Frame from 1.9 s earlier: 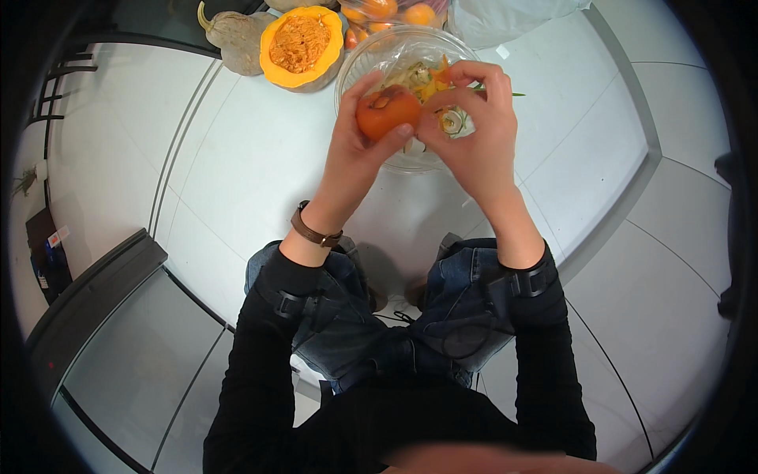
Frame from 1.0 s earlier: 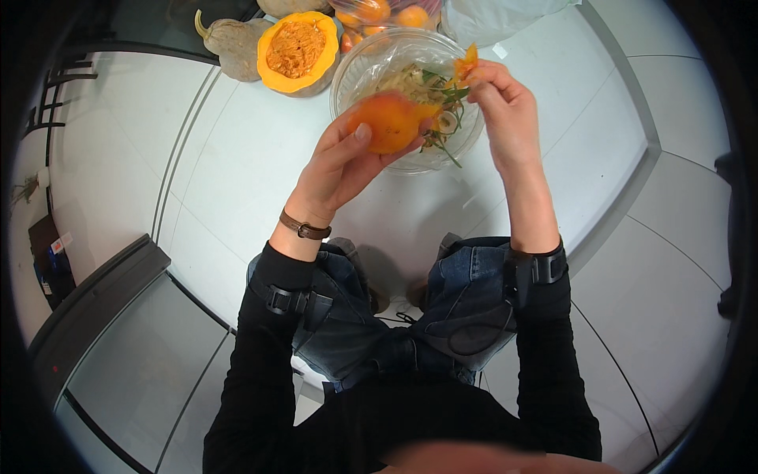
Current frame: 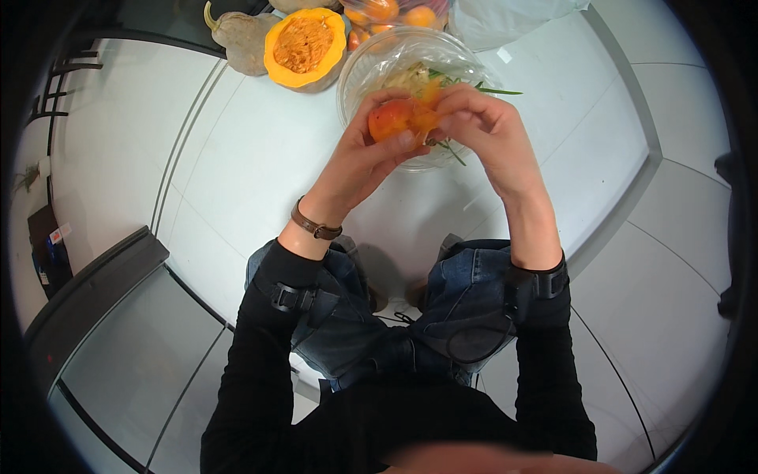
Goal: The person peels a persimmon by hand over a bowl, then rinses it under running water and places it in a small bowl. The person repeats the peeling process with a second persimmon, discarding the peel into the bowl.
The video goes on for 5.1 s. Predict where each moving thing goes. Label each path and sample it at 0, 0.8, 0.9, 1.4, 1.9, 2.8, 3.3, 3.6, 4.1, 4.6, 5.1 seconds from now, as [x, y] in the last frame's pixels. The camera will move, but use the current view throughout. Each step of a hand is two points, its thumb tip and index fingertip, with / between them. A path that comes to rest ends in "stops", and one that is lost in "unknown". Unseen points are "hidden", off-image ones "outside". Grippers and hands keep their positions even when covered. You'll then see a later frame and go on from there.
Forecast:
orange persimmon: [394, 122] [384, 117] [382, 117] [384, 119] [391, 124] [400, 123] [414, 134] [422, 140] [396, 120] [395, 118] [401, 128]
left hand: [405, 131]/[408, 90] [403, 143]/[392, 86] [403, 143]/[392, 88] [407, 143]/[394, 92] [417, 143]/[400, 103] [419, 145]/[404, 100] [425, 160]/[429, 108] [427, 174]/[437, 118] [419, 149]/[411, 82] [428, 146]/[404, 95] [425, 156]/[420, 103]
right hand: [440, 123]/[434, 117] [454, 107]/[447, 91] [462, 104]/[451, 94] [457, 111]/[456, 92] [437, 120]/[430, 108] [422, 136]/[415, 122] [440, 126]/[439, 120] [462, 114]/[454, 112] [496, 78]/[477, 79] [453, 114]/[437, 95] [433, 138]/[426, 126]

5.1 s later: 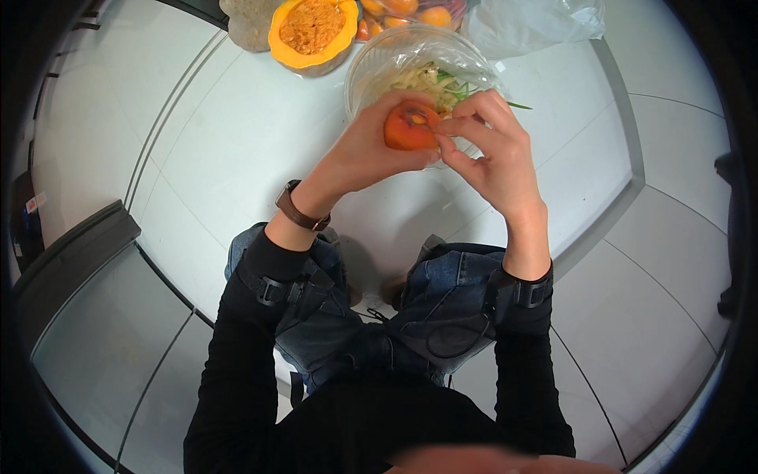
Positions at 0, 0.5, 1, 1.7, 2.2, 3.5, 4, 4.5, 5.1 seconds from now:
orange persimmon: [411, 126] [422, 147] [417, 139] [421, 148] [421, 141] [418, 142] [422, 147] [411, 137] [409, 138]
left hand: [432, 158]/[433, 104] [442, 185]/[444, 127] [441, 174]/[440, 118] [443, 185]/[446, 133] [438, 171]/[439, 113] [434, 170]/[431, 118] [436, 174]/[435, 123] [427, 159]/[422, 109] [425, 154]/[418, 110]
right hand: [444, 141]/[441, 128] [449, 135]/[453, 124] [445, 152]/[440, 137] [451, 143]/[453, 137] [465, 132]/[455, 118] [443, 149]/[437, 137] [453, 130]/[448, 119] [427, 144]/[426, 128] [423, 150]/[424, 139]

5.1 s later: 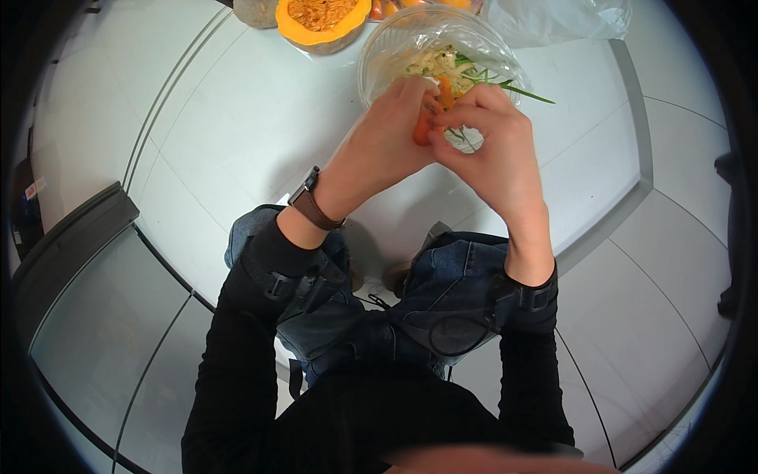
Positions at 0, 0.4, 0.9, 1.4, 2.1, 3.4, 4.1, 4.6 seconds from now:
orange persimmon: [426, 122] [427, 123] [437, 123] [430, 125] [440, 125] [404, 80] [47, 181] hidden
left hand: [442, 140]/[437, 93] [440, 142]/[437, 95] [456, 151]/[444, 88] [448, 144]/[438, 90] [452, 149]/[447, 93] [370, 44]/[440, 58] unknown
right hand: [441, 136]/[443, 124] [444, 136]/[444, 126] [496, 108]/[487, 95] [444, 128]/[445, 115] [465, 117]/[466, 112] [491, 95]/[483, 97] [691, 241]/[673, 271] unknown

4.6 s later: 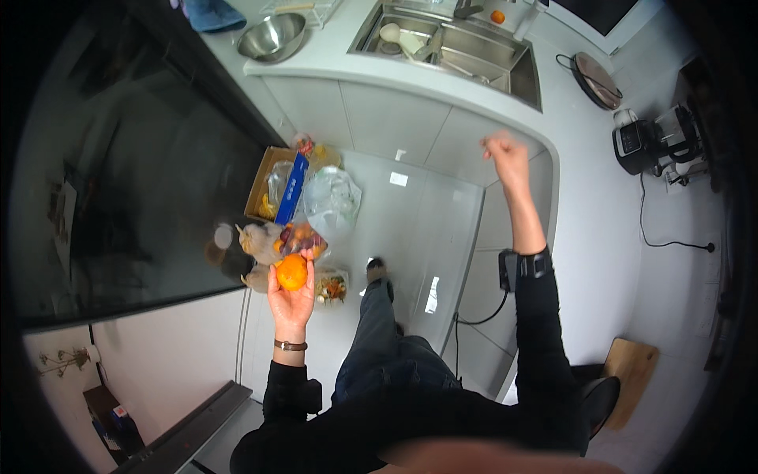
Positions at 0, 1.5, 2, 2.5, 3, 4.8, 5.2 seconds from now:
orange persimmon: [291, 273] [346, 15] outside [421, 0] [511, 26] [584, 117] [584, 117]
small cream bowl: hidden outside outside [494, 38] [525, 69] [587, 119] [587, 119]
left hand: [270, 266]/[293, 250] [327, 17]/[346, 16] outside/[352, 0] [412, 1]/[424, 9] [507, 27]/[510, 36] [499, 34]/[494, 17] [497, 31]/[494, 19]
right hand: [486, 143]/[487, 158] outside outside [511, 52]/[511, 50] [537, 82]/[532, 85] [584, 136]/[576, 144] [565, 125]/[560, 129]

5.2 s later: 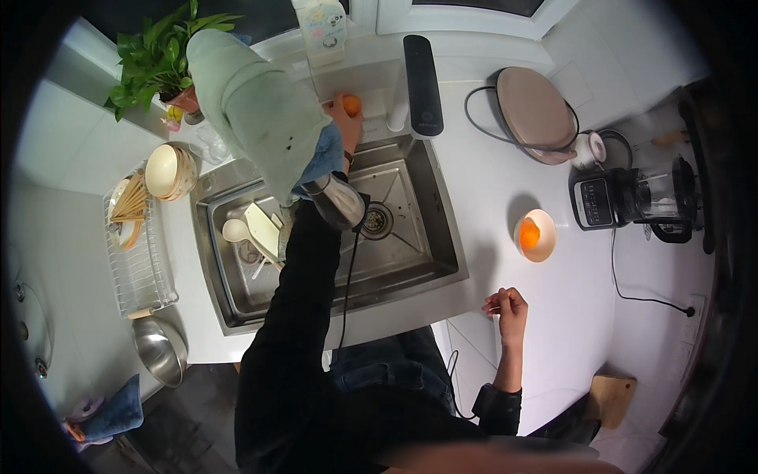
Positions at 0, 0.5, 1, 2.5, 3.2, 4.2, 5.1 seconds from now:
orange persimmon: [351, 105] [353, 264] [327, 432] [346, 426] [346, 427] stops
left hand: [360, 110]/[346, 91] [353, 276]/[349, 243] [346, 427]/[318, 416] [355, 425]/[341, 420] [356, 425]/[342, 421] [351, 424]/[336, 423] [347, 431]/[334, 424]
right hand: [501, 288]/[494, 299] [379, 288]/[375, 270] [338, 422]/[333, 421] [351, 421]/[347, 422] [350, 421]/[347, 421] [349, 425]/[346, 424] [347, 415]/[346, 415]

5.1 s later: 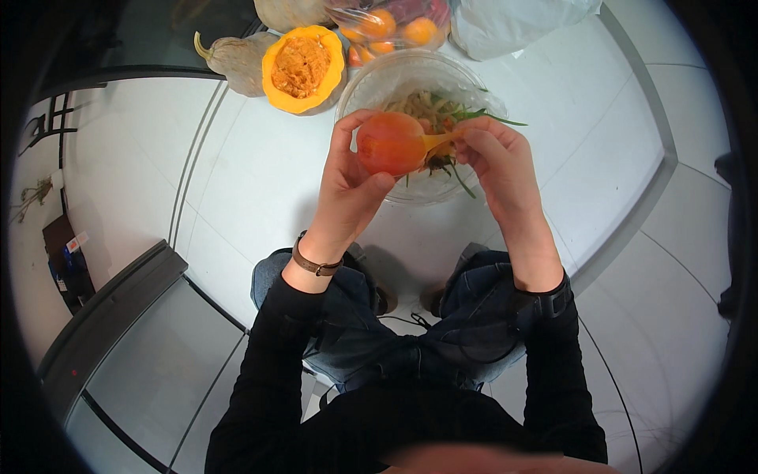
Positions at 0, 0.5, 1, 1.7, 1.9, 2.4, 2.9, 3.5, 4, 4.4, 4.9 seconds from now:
orange persimmon: [391, 143] [374, 123] [387, 139] [388, 143] [385, 141] [363, 133] [382, 139] [393, 145] [388, 158] [399, 179] [347, 135]
left hand: [394, 176]/[376, 107] [350, 143]/[359, 94] [408, 173]/[373, 97] [387, 161]/[384, 108] [372, 155]/[383, 108] [339, 142]/[371, 99] [394, 164]/[374, 101] [371, 154]/[391, 113] [357, 179]/[395, 125] [395, 209]/[411, 150] [360, 160]/[352, 111]
right hand: [463, 133]/[453, 131] [474, 132]/[450, 110] [417, 159]/[423, 130] [437, 148]/[437, 145] [446, 140]/[447, 136] [464, 134]/[456, 111] [420, 152]/[426, 139] [445, 133]/[450, 125] [461, 120]/[465, 118] [492, 107]/[499, 107] [482, 121]/[484, 114]

